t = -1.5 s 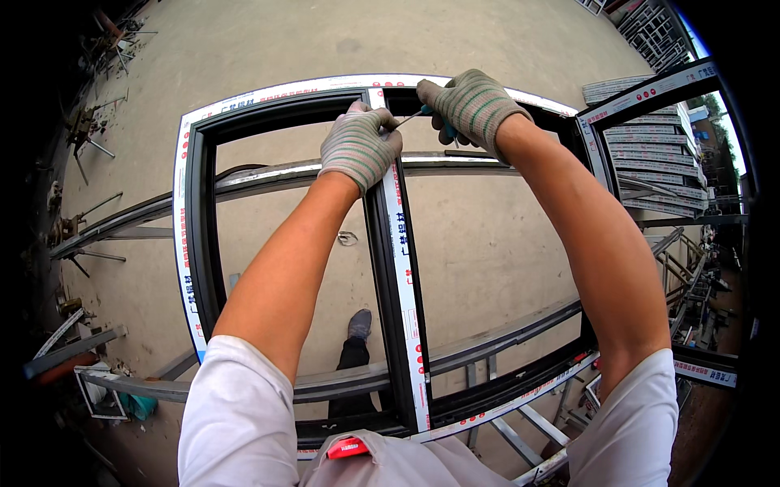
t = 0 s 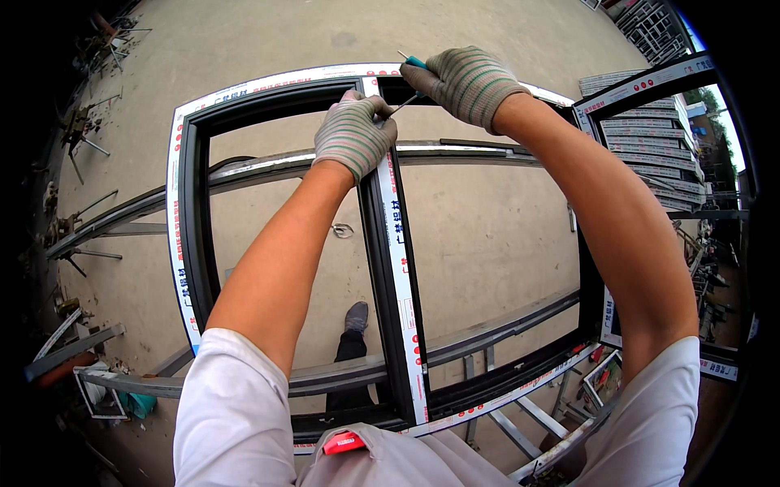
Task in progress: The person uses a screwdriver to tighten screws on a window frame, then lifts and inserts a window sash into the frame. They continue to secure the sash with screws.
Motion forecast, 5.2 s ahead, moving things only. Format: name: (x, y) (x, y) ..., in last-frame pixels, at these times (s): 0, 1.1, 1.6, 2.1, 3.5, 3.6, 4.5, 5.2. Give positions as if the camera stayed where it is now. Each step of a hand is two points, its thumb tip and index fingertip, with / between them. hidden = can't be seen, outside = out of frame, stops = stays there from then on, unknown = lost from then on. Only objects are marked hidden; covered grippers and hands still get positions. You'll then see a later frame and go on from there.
teal T-handle screwdriver: (422, 88) (420, 89) (459, 54) (517, 253) (326, 384) (324, 385) (341, 386) (310, 397)
black window sash with handle and white tape: (665, 213) (665, 213) (665, 213) (665, 213) (678, 203) (673, 189) (558, 190) (508, 211)
left hand: (393, 122)/(384, 116) (389, 123)/(387, 115) (392, 121)/(384, 114) (373, 144)/(368, 120) (320, 390)/(318, 384) (319, 390)/(317, 386) (333, 391)/(329, 388) (304, 400)/(304, 394)
right hand: (404, 75)/(436, 88) (401, 77)/(429, 84) (446, 45)/(463, 49) (544, 232)/(506, 254) (736, 340)/(733, 306) (737, 323)/(735, 294) (628, 409)/(593, 388) (447, 363)/(465, 357)

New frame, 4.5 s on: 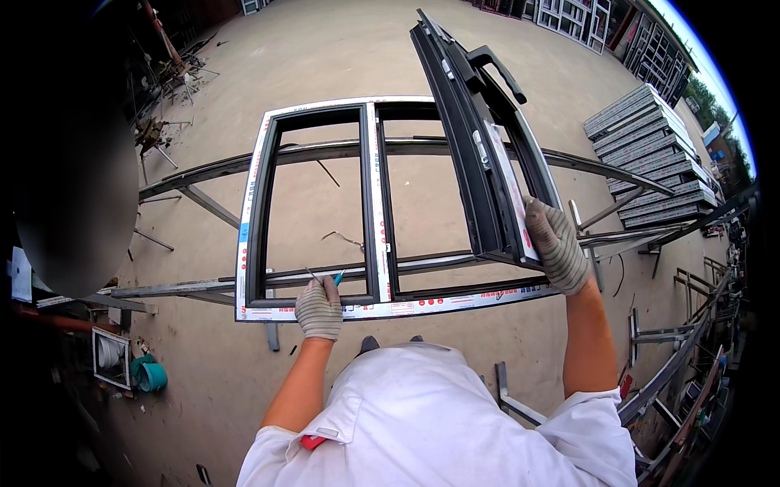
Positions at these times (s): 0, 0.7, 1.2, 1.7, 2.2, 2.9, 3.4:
teal T-handle screwdriver: (331, 282) (307, 287) stops
black window sash with handle and white tape: (490, 152) (478, 196) (476, 192) (478, 197) (475, 198) (479, 203) (475, 206)
left hand: (324, 280)/(323, 286) (301, 284)/(303, 287) (300, 285)/(300, 290) stops
right hand: (525, 201)/(507, 222) (413, 267)/(433, 276) (408, 192)/(411, 198) (398, 168)/(412, 173) (395, 169)/(409, 173) (392, 169)/(401, 188) (390, 169)/(396, 192)

